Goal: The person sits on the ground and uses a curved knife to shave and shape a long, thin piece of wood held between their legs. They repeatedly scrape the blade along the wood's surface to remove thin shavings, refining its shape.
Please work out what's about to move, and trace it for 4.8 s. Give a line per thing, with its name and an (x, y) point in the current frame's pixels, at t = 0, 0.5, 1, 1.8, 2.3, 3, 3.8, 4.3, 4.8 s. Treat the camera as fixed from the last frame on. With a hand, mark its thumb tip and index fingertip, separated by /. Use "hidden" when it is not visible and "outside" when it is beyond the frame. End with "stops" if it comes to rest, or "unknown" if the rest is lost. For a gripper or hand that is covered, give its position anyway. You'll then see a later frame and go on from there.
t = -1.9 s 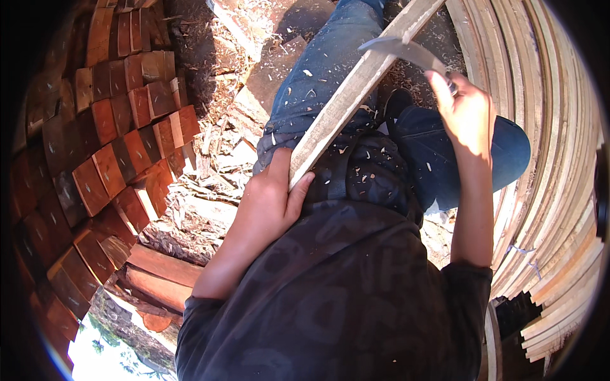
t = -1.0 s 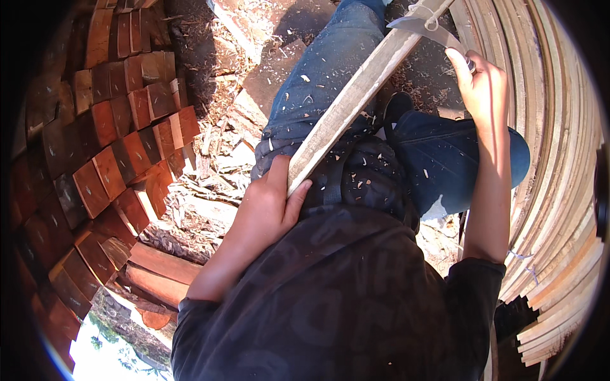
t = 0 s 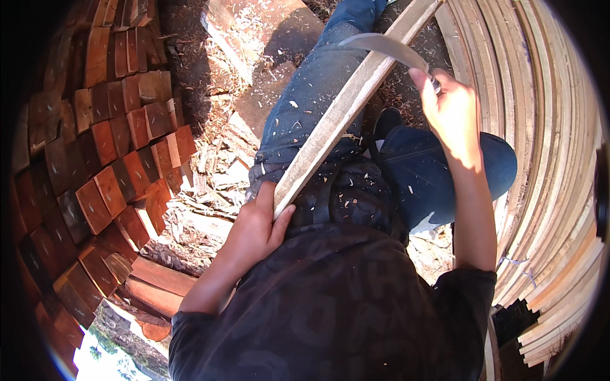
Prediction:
curved knife: (398, 51) (384, 61) (386, 53) (407, 69) (369, 119) (331, 170) (399, 99) (398, 70) (398, 62)
long thin wooden stick: (341, 112) (339, 113) (344, 112) (339, 118) (330, 134) (335, 129) (333, 130) (329, 128) (333, 123)
right hand: (412, 71)/(436, 89) (398, 77)/(424, 92) (407, 71)/(434, 85) (419, 93)/(439, 112) (375, 141)/(412, 152) (344, 185)/(383, 185) (405, 126)/(429, 140) (406, 101)/(433, 120) (412, 89)/(435, 107)

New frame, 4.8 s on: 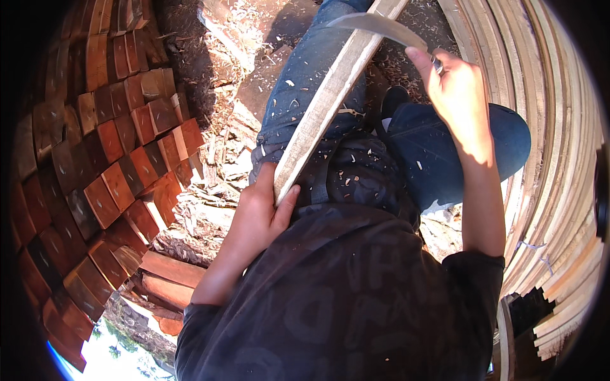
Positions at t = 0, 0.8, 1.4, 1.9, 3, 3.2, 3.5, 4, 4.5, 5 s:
curved knife: (391, 30) (336, 153) (315, 165) (497, 66) (321, 156) (338, 148) (366, 105) (356, 105) (322, 130) (353, 91)
long thin wooden stick: (330, 97) (332, 109) (334, 109) (336, 114) (335, 109) (341, 104) (332, 111) (332, 116) (342, 102) (330, 113)
left hand: (295, 187)/(281, 174) (305, 193)/(300, 172) (312, 208)/(305, 187) (314, 211)/(301, 207) (311, 204)/(302, 196) (312, 204)/(303, 200) (310, 205)/(296, 201) (313, 203)/(303, 199) stops
right hand: (408, 55)/(437, 75) (346, 169)/(386, 173) (330, 178)/(371, 175) (491, 90)/(492, 114) (334, 165)/(378, 157) (354, 149)/(396, 149) (376, 128)/(407, 139) (368, 120)/(412, 130) (340, 140)/(378, 146) (370, 106)/(404, 118)

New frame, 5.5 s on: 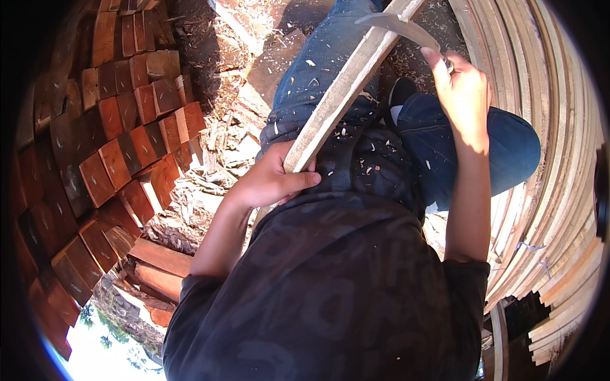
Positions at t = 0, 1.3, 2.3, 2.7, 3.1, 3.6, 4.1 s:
curved knife: (412, 31) (377, 41) (407, 42) (392, 45) (407, 44) (388, 36) (353, 23)
long thin wooden stick: (347, 86) (343, 88) outside outside (359, 7) (332, 25) (328, 39)
left hand: (320, 179)/(308, 174) (320, 185)/(304, 180) (281, 142)/(275, 125) (310, 94)/(314, 71) (335, 100)/(323, 67) (287, 142)/(265, 135) (294, 118)/(279, 124)
right hand: (403, 63)/(433, 77) (397, 60)/(414, 69) (411, 64)/(420, 81) (399, 68)/(408, 81) (394, 69)/(402, 82) (385, 65)/(391, 82) (371, 36)/(397, 52)

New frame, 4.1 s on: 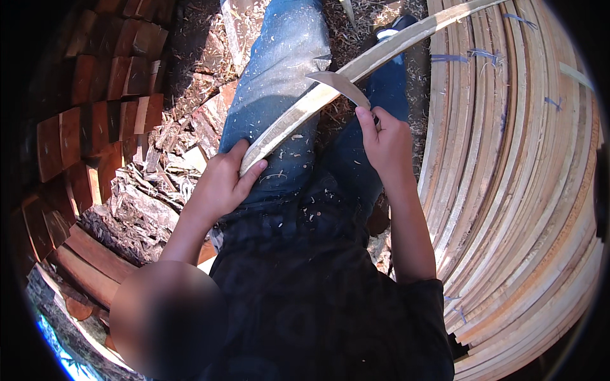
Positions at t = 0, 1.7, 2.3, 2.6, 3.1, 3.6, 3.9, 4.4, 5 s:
curved knife: (347, 89) (346, 72) (403, 98) (347, 75) (370, 61) (324, 76) (403, 59) (399, 54) (423, 62)
long thin wooden stick: (319, 97) (311, 88) (310, 94) (308, 92) (311, 89) (303, 97) (312, 91) (311, 94) (310, 97)
left hand: (263, 162)/(246, 161) (258, 156)/(240, 153) (261, 155)/(243, 155) (261, 151)/(247, 155) (265, 146)/(252, 150) stops
right hand: (357, 108)/(371, 126) (358, 92)/(381, 104) (397, 114)/(387, 135) (354, 102)/(362, 118) (379, 80)/(398, 95) (347, 94)/(370, 108) (400, 76)/(407, 98) (386, 70)/(403, 87) (424, 86)/(421, 112)

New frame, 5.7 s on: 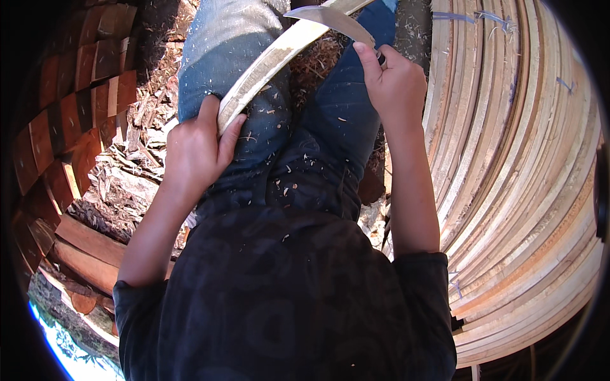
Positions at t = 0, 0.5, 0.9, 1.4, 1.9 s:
curved knife: (341, 23) (367, 18) (356, 12) (377, 8) (406, 7)
right hand: (351, 46)/(378, 69) (372, 38)/(399, 58) (359, 35)/(383, 55) (375, 24)/(394, 43) (388, 17)/(400, 44)

